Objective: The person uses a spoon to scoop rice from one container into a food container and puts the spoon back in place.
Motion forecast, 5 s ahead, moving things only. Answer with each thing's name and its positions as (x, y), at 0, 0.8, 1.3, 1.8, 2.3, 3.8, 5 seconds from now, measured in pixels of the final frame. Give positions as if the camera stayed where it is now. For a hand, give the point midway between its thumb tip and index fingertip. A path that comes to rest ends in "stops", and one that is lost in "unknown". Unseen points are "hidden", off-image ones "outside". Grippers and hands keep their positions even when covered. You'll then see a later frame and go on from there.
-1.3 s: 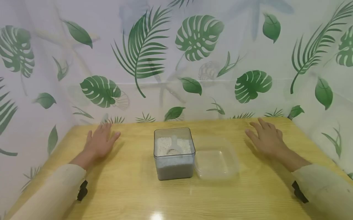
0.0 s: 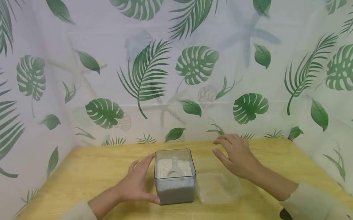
left hand: (166, 170) (171, 171) (165, 159) (165, 152) (165, 151) (163, 154) (163, 155)
right hand: (215, 144) (191, 149) (179, 155) (180, 154) (179, 155) (181, 157) (179, 161)

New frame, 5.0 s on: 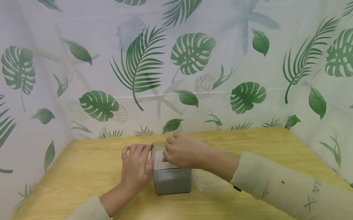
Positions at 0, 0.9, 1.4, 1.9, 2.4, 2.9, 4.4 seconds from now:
translucent plastic scoop: (167, 161) (176, 157) (180, 159) (178, 158) (178, 158) (177, 158) (174, 159)
right hand: (176, 153) (191, 149) (194, 151) (197, 151) (197, 152) (198, 153) (195, 155)

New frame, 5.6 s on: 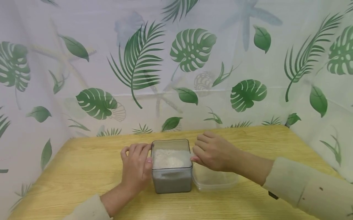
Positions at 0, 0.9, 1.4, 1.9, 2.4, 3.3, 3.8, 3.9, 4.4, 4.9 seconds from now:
translucent plastic scoop: (174, 160) (178, 153) (188, 150) (198, 149) (210, 145) (217, 159) (216, 159) (217, 159) (217, 159) (216, 152)
right hand: (201, 153) (207, 147) (216, 146) (224, 146) (237, 144) (239, 155) (237, 156) (237, 156) (237, 156) (234, 149)

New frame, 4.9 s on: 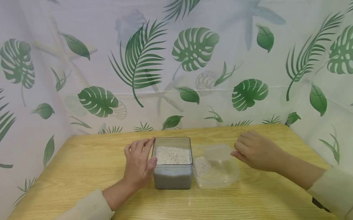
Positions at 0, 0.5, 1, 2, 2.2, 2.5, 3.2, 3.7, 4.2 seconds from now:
translucent plastic scoop: (218, 153) (212, 134) (196, 144) (181, 148) (178, 149) (175, 150) (174, 155) (176, 157) (177, 148)
left hand: (163, 143) (163, 143) (162, 145) (164, 146) (164, 145) (164, 145) (164, 147) stops
right hand: (236, 150) (233, 134) (220, 143) (202, 142) (198, 140) (193, 143) (195, 148) (199, 151) (206, 143)

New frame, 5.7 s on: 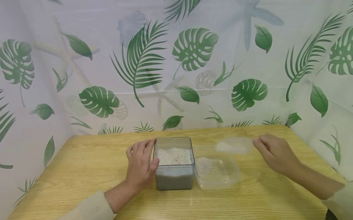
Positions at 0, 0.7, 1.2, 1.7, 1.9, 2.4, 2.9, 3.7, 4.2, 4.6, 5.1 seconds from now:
translucent plastic scoop: (236, 145) (239, 151) (232, 145) (213, 135) (205, 137) (181, 152) (176, 156) (174, 155) (176, 153) (177, 151) (181, 147)
right hand: (258, 143) (258, 146) (248, 140) (233, 132) (225, 133) (204, 145) (193, 147) (191, 147) (197, 146) (199, 145) (205, 141)

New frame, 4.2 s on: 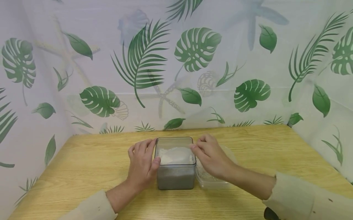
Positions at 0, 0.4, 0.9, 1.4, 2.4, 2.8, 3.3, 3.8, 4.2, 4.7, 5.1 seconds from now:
translucent plastic scoop: (177, 155) (178, 153) (182, 149) (193, 145) (223, 150) (222, 164) (221, 170) (222, 143) (200, 132) (180, 149) (178, 151)
right hand: (199, 149) (200, 147) (207, 143) (217, 140) (246, 147) (242, 157) (240, 160) (237, 140) (220, 132) (195, 145) (195, 143)

